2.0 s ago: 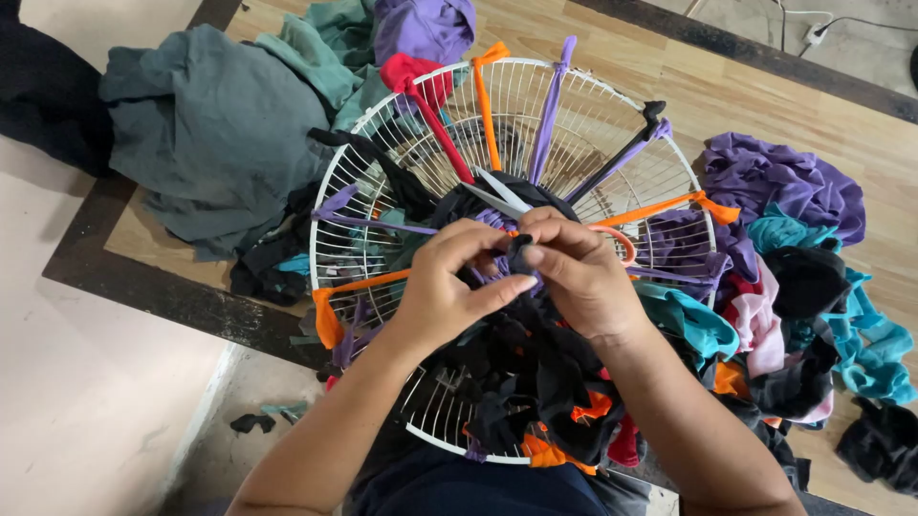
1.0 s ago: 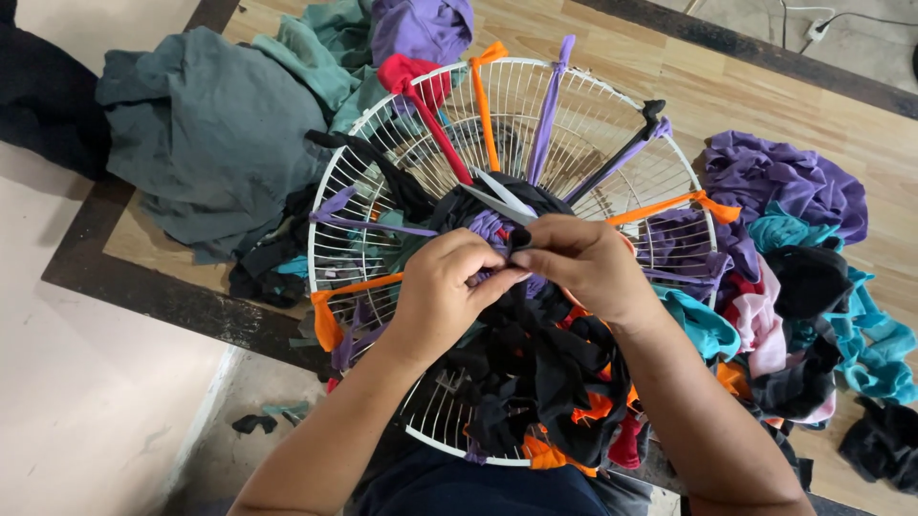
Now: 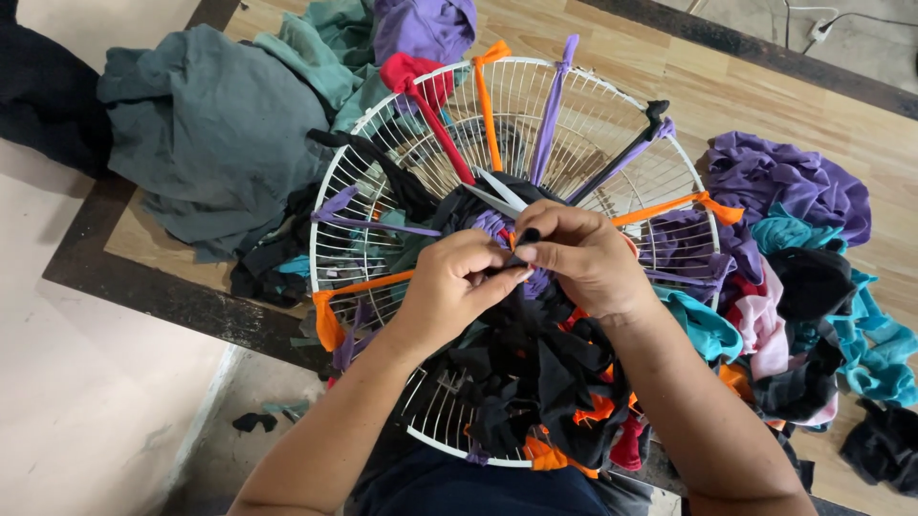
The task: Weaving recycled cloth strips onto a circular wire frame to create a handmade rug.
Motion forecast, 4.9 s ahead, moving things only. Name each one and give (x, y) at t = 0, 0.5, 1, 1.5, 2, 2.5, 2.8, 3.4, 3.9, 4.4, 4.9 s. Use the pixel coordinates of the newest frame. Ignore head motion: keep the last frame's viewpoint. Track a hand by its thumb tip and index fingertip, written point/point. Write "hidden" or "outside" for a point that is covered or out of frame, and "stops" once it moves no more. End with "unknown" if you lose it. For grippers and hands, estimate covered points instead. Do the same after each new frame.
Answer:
left hand: (523, 277)/(505, 270) (528, 280)/(503, 266) (522, 265)/(506, 260) (526, 273)/(508, 265) (526, 273)/(512, 264) (520, 268)/(506, 266) (516, 264)/(506, 257) (505, 251)/(519, 263) (502, 252)/(507, 265) (512, 267)/(508, 266) (520, 273)/(505, 269)
right hand: (525, 256)/(527, 246) (532, 231)/(525, 234) (533, 248)/(517, 241) (530, 253)/(527, 242) (532, 248)/(532, 244) (535, 254)/(530, 242) (535, 257)/(530, 245) (528, 241)/(523, 226) (525, 280)/(516, 262) (535, 262)/(536, 245) (536, 262)/(538, 247)

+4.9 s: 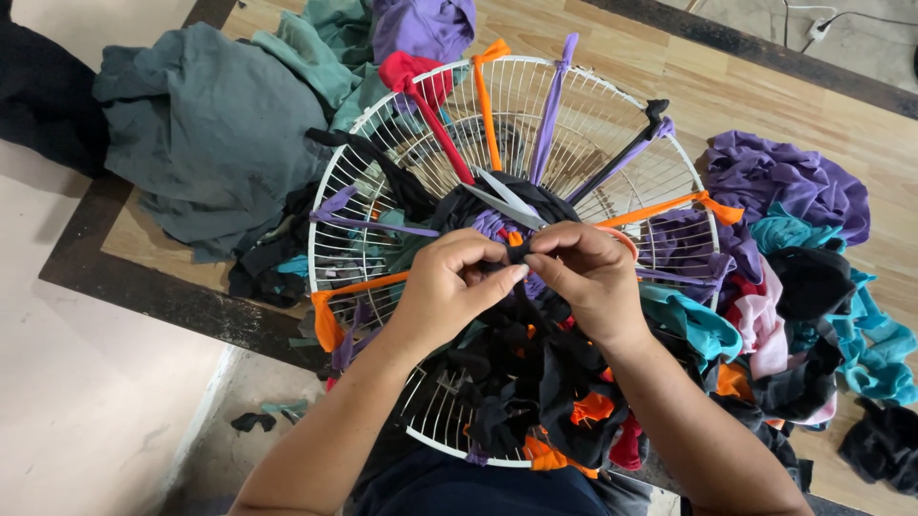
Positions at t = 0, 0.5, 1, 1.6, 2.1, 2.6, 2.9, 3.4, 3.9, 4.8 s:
orange-handled scissors: (534, 218) (551, 233) (586, 221) (544, 267) (537, 270) (535, 275) (535, 275) (576, 241) (545, 214) (545, 214)
left hand: (520, 274)/(505, 270) (508, 259)/(500, 263) (492, 245)/(493, 244) (482, 229)/(489, 230) (489, 234)/(489, 236) (485, 234)/(486, 239) (484, 234)/(485, 241) (495, 246)/(492, 251) (513, 262)/(504, 256) (490, 254)/(479, 249)
right hand: (536, 263)/(537, 248) (575, 275)/(580, 237) (590, 282)/(599, 221) (553, 353)/(555, 258) (547, 354)/(540, 256) (544, 343)/(536, 264) (541, 342)/(535, 271) (594, 283)/(597, 239) (542, 280)/(542, 248) (509, 290)/(508, 274)

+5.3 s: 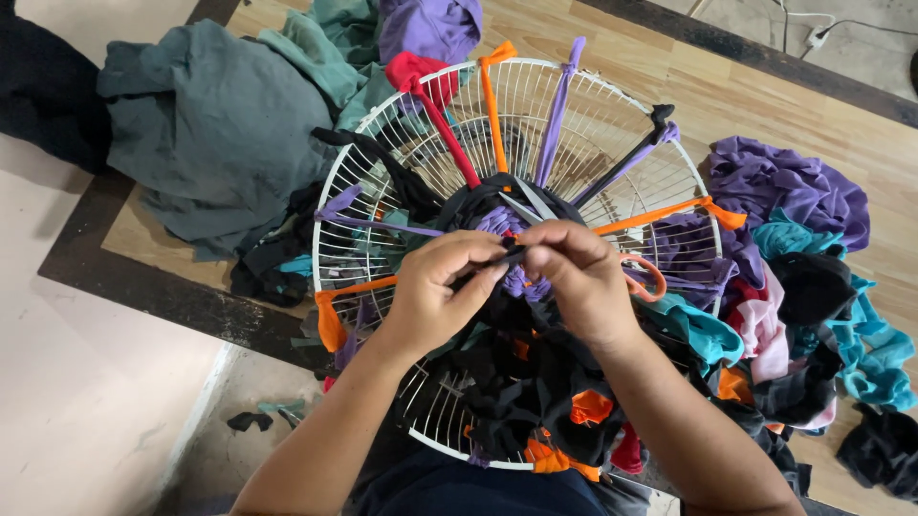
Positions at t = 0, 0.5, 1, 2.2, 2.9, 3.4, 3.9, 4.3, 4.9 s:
left hand: (499, 271)/(501, 257) (517, 302)/(521, 284) (517, 305)/(522, 288) (513, 263)/(513, 240) (515, 264)/(513, 232) (505, 263)/(500, 255) (497, 261)/(508, 249) (505, 273)/(513, 261) (507, 282)/(514, 270)
right hand: (534, 253)/(528, 241) (528, 252)/(523, 239) (537, 246)/(524, 233) (542, 248)/(531, 238) (530, 261)/(525, 245) (524, 271)/(530, 254) (525, 280)/(523, 266) (528, 272)/(524, 257) (534, 260)/(524, 255)

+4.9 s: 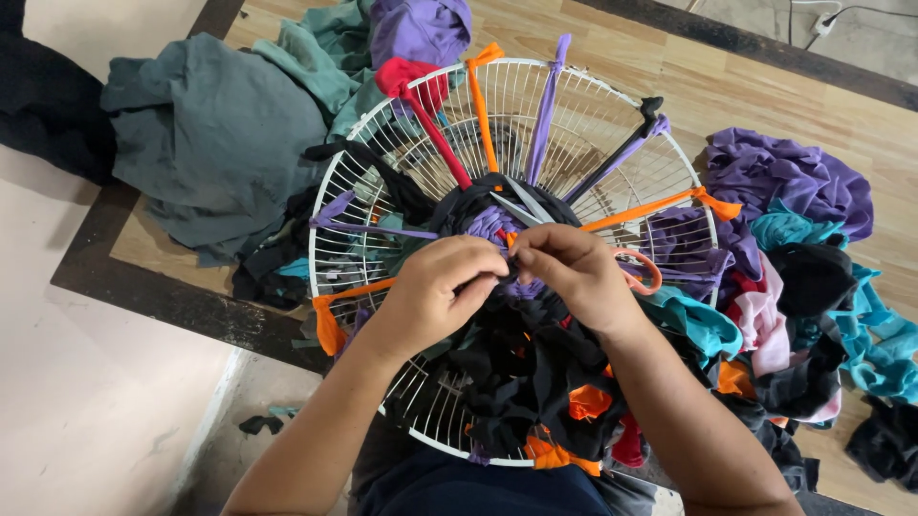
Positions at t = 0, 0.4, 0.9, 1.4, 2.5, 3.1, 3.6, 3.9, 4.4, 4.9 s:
long black cloth strip: (538, 367) (538, 368) (540, 365) (542, 364) (539, 334) (540, 322) (546, 335) (489, 287) (499, 264) (506, 235)
left hand: (496, 278)/(501, 265) (507, 287)/(505, 273) (511, 284)/(502, 257) (518, 258)/(513, 250) (493, 224)/(504, 209) (408, 177)/(420, 171) (534, 340)/(540, 323) (459, 208)/(452, 196) (484, 300)/(499, 294) (483, 192)/(490, 178)
right hand: (525, 257)/(515, 252) (531, 246)/(524, 248) (561, 225)/(547, 222) (548, 255)/(548, 240) (557, 247)/(543, 242) (576, 239)/(571, 234) (582, 218)/(573, 207) (595, 210)/(591, 210) (595, 210)/(592, 206) (561, 214)/(553, 210)

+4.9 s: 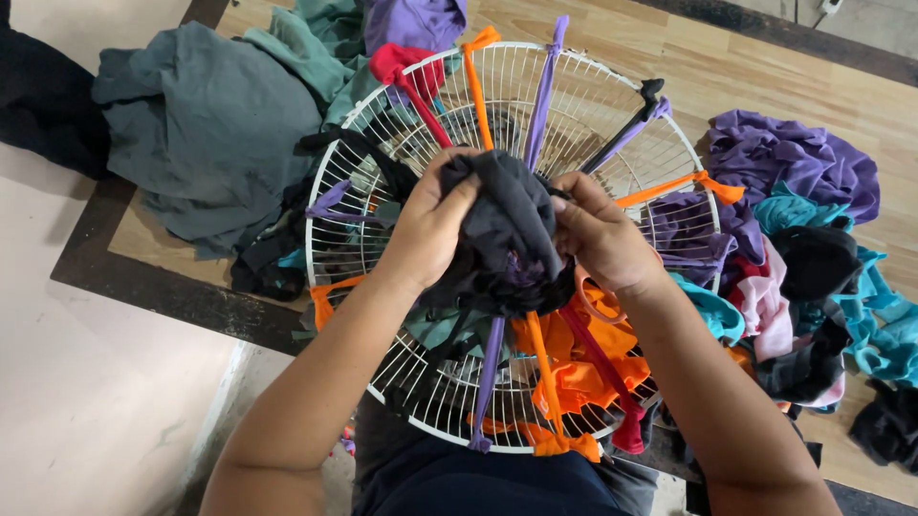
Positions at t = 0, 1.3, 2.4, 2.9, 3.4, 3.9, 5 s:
long black cloth strip: (502, 222) (543, 247) (548, 242) (546, 246) (544, 264) (496, 351) (454, 201)
left hand: (477, 178)/(484, 163) (507, 305)/(495, 293) (499, 218)/(498, 212) (473, 239)/(470, 237) (486, 298)/(494, 293) (505, 334)/(523, 288) (419, 173)/(401, 141)
right hand: (558, 200)/(549, 196) (597, 163)/(590, 165) (609, 175)/(599, 172) (613, 178)/(599, 171) (619, 177)/(609, 174) (612, 179)/(606, 178) (554, 249)/(560, 249)

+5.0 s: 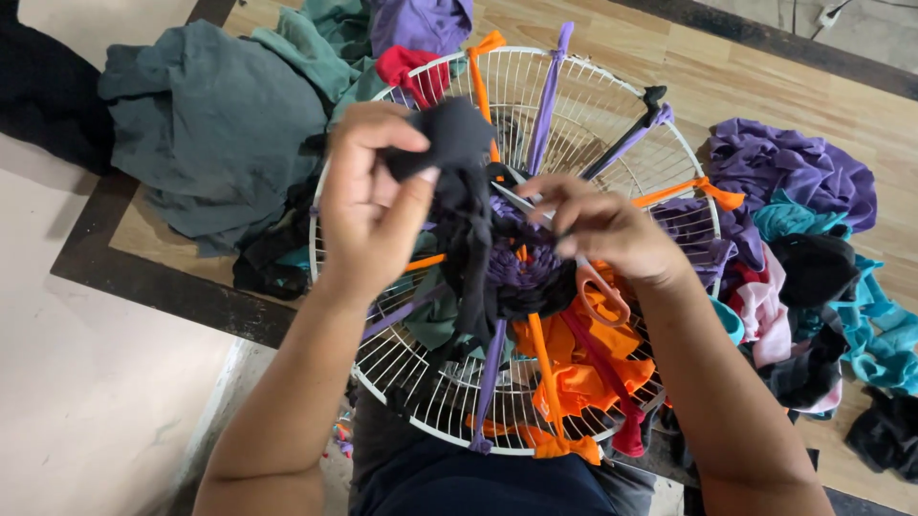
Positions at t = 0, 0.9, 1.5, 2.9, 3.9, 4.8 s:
long black cloth strip: (462, 201) (461, 218) (523, 251) (593, 289) (599, 358) (609, 308)
left hand: (428, 172)/(412, 140) (339, 157)/(341, 116) (541, 222)/(566, 182) (584, 365)/(596, 351) (543, 186)/(555, 189) (561, 251)/(523, 250)
right hand: (559, 250)/(564, 250) (614, 204)/(608, 192) (554, 289)/(549, 272) (616, 172)/(611, 167) (548, 324)/(528, 272) (629, 213)/(612, 205)

